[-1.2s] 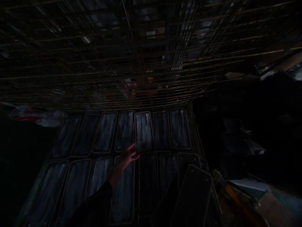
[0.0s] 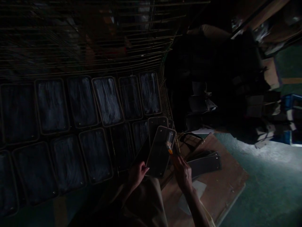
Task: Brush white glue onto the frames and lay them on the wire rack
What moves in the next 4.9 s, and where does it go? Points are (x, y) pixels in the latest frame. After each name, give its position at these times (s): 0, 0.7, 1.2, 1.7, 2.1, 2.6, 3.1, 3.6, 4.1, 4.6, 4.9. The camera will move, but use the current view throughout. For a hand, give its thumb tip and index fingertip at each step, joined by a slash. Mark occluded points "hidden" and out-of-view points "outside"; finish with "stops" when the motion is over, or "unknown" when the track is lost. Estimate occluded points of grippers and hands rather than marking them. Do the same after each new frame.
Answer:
orange-handled glue brush: (172, 154) (169, 163) (159, 182) (169, 148) (165, 138) (155, 170) (171, 146) (167, 147) (167, 147) (160, 179) (169, 174)
left hand: (149, 167)/(145, 170) (148, 162)/(144, 165) (147, 163)/(144, 165) stops
right hand: (177, 163)/(171, 155) (173, 173)/(167, 165) (161, 189)/(156, 186) (170, 152)/(167, 148) (168, 146)/(163, 139) (158, 177)/(152, 172) (172, 150)/(169, 146) (171, 156)/(165, 150) (171, 155)/(165, 149) (164, 186)/(159, 182) (171, 181)/(168, 175)

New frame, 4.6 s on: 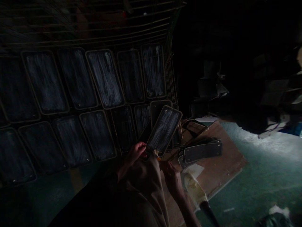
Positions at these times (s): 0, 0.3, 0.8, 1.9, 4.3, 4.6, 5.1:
orange-handled glue brush: (161, 161) (170, 157) (165, 152) (214, 125) (204, 197) (197, 216) (197, 195)
dark rectangular frame panel: (164, 131) (163, 131) (163, 131) (165, 134) (134, 77) stops
left hand: (147, 147)/(146, 147) (147, 147)/(146, 147) (148, 147)/(147, 146) (143, 149)/(147, 143) (145, 134)/(144, 131) (153, 141)/(149, 138) (159, 139)/(152, 136)
right hand: (164, 167)/(160, 163) (172, 163)/(169, 158) (169, 157)/(165, 153) (211, 127)/(211, 125) (204, 199)/(203, 192) (196, 218)/(196, 211) (197, 197)/(196, 191)

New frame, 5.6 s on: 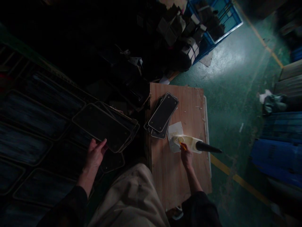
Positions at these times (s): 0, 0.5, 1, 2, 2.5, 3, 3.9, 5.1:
orange-handled glue brush: (183, 146) (181, 151) (185, 152) (103, 116) (121, 152) (96, 130) (110, 158) (100, 118)
dark rectangular frame panel: (101, 127) (109, 135) (111, 136) (111, 135) stops
left hand: (108, 140)/(102, 137) (110, 148)/(108, 143) (114, 155)/(111, 156) (112, 154)/(111, 158) stops
right hand: (182, 146)/(181, 144) (182, 154)/(181, 151) (185, 150)/(185, 152) (110, 120)/(97, 117) (125, 155)/(120, 157) (98, 132)/(94, 131) (116, 158)/(109, 160) (106, 120)/(98, 120)

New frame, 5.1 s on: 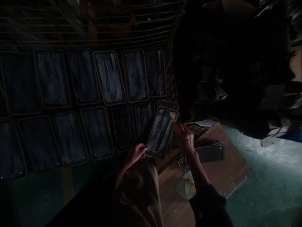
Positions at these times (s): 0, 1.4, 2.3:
orange-handled glue brush: (176, 124) (160, 164) (189, 158)
dark rectangular frame panel: (161, 132) (163, 132) (148, 141)
left hand: (147, 149)/(145, 150) (147, 148)/(145, 149) (127, 156)/(130, 150)
right hand: (178, 130)/(173, 123) (163, 173)/(160, 166) (180, 167)/(180, 156)

